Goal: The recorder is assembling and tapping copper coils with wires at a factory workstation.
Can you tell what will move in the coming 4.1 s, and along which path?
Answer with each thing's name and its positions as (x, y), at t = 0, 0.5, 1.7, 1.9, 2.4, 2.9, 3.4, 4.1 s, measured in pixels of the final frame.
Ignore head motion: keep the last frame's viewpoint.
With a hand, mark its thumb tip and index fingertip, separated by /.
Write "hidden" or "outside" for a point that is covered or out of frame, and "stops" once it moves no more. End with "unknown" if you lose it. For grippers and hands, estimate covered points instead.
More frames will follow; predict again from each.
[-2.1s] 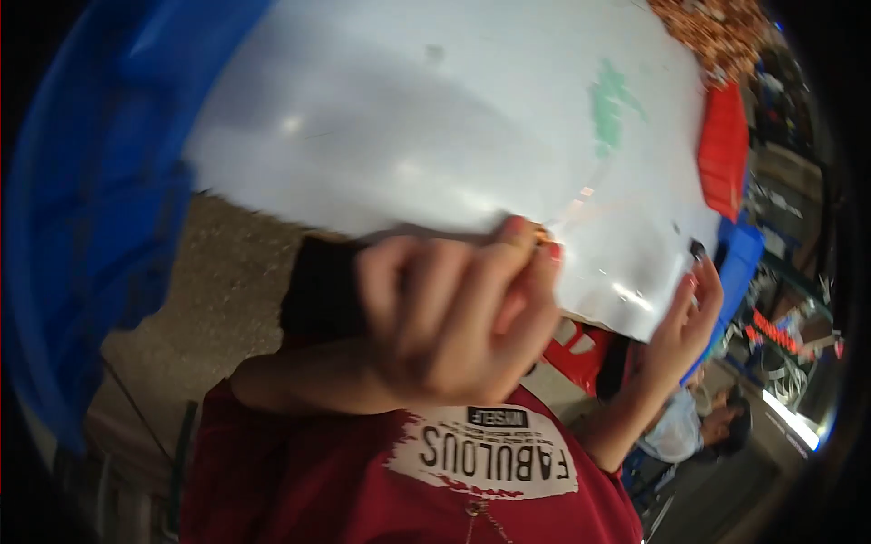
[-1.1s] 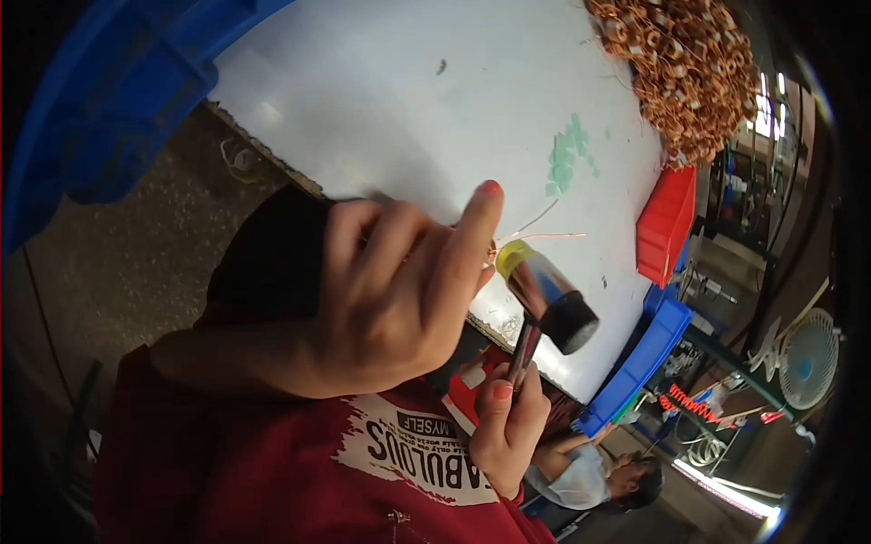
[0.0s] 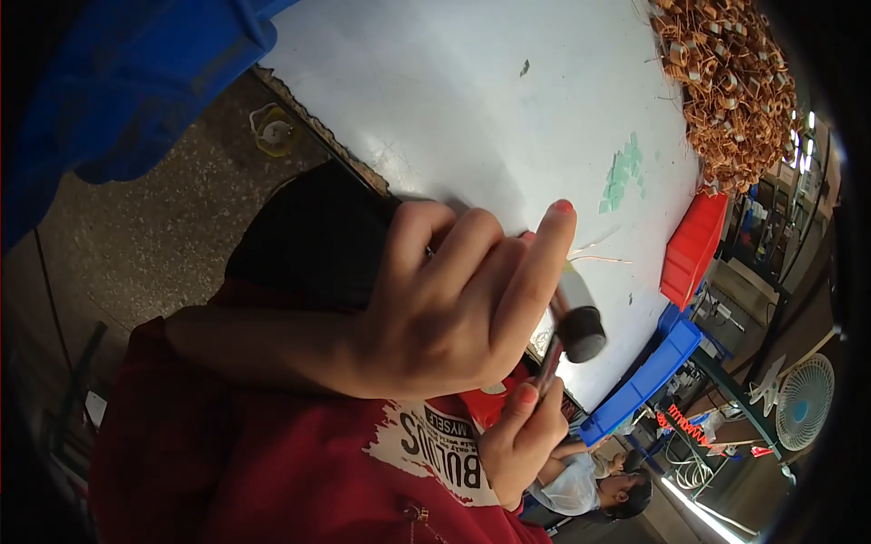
copper coil with wire leads: hidden hidden (544, 219) (621, 219) (739, 288) hidden hidden hidden
small mallet with yellow and black head: (559, 340) (554, 344) (556, 347) (561, 359) (571, 364) (587, 345) (590, 354) (599, 368)
left hand: (536, 255)/(559, 201) (531, 263)/(561, 210) (536, 230)/(541, 225) (621, 228)/(605, 218) (780, 234)/(760, 295) unknown
right hand: (524, 387)/(518, 387) (549, 399)/(535, 396) (538, 383)/(524, 387) (539, 388)/(529, 390) (547, 385)/(537, 389) (561, 367)/(547, 366) (569, 374)/(555, 370) (582, 384)/(570, 386)

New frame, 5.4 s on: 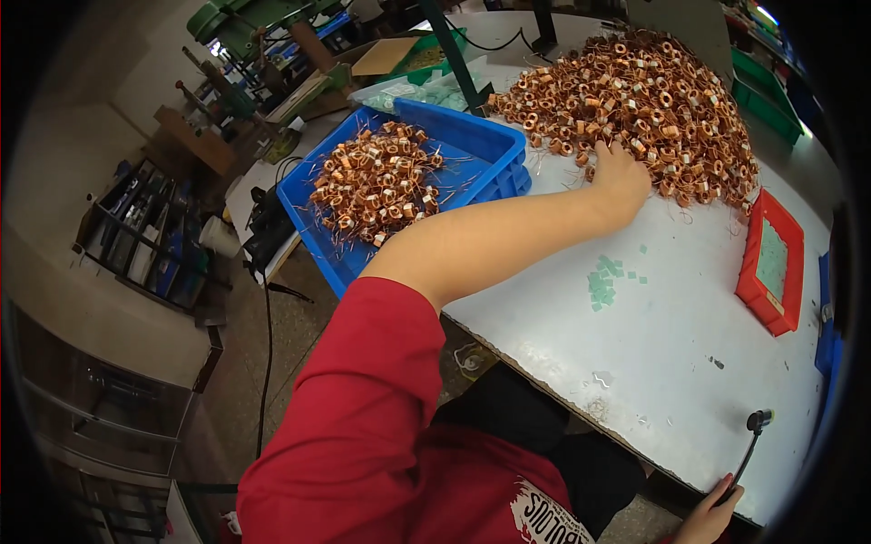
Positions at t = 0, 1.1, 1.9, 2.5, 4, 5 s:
small mallet with yellow and black head: (747, 454) (748, 443) (746, 446) (725, 462) (743, 453) (743, 453)
copper coil with wire leads: hidden hidden hidden hidden (593, 490) (579, 465)
left hand: (623, 188)/(623, 183) (623, 216)/(624, 216) (602, 222)/(616, 204) (581, 227)/(592, 206) (580, 496)/(604, 490) (564, 452)/(587, 446)
right hand: (730, 478)/(725, 486) (732, 471)/(729, 475) (731, 471)/(730, 476) (715, 476)/(715, 492) (616, 456)/(617, 449) (607, 417)/(604, 440)

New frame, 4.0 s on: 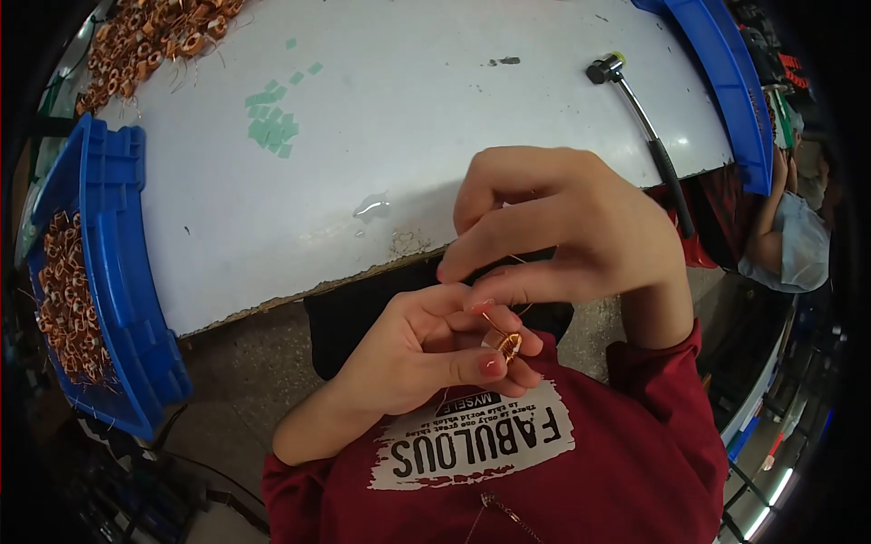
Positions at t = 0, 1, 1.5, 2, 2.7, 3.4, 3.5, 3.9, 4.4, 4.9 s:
copper coil with wire leads: (508, 347) (455, 341) (402, 277) (397, 282) (406, 290) (417, 313) (419, 316) (362, 293) (340, 303) (428, 320)
left hand: (501, 364)/(521, 323) (418, 351)/(438, 310) (352, 280)/(375, 229) (373, 303)/(376, 254) (429, 315)/(393, 270) (440, 339)/(399, 310) (441, 338)/(389, 306) (340, 299)/(340, 288) (340, 322)/(311, 294) (435, 325)/(421, 284)
right hand: (487, 288)/(479, 276) (421, 252)/(451, 275) (397, 345)/(382, 356) (463, 338)/(487, 350) (468, 197)/(424, 256) (400, 280)/(401, 288) (411, 239)/(396, 241) (419, 316)/(403, 290) (411, 353)/(409, 346) (449, 321)/(469, 270)

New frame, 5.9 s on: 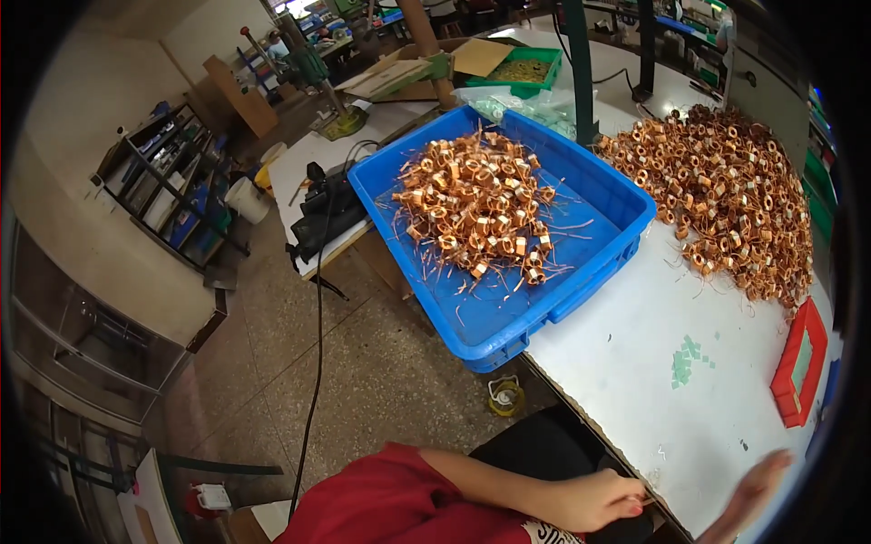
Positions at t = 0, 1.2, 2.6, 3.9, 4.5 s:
copper coil with wire leads: hidden (639, 455) (646, 488) (653, 489) (648, 500)
left hand: (632, 509)/(624, 511) (645, 460)/(644, 467) (648, 491)/(652, 493) (641, 516)/(661, 495) (634, 515)/(646, 501)
right hand: (761, 456)/(748, 459) (703, 358)/(702, 349) (653, 511)/(665, 495) (717, 542)/(738, 524) unknown

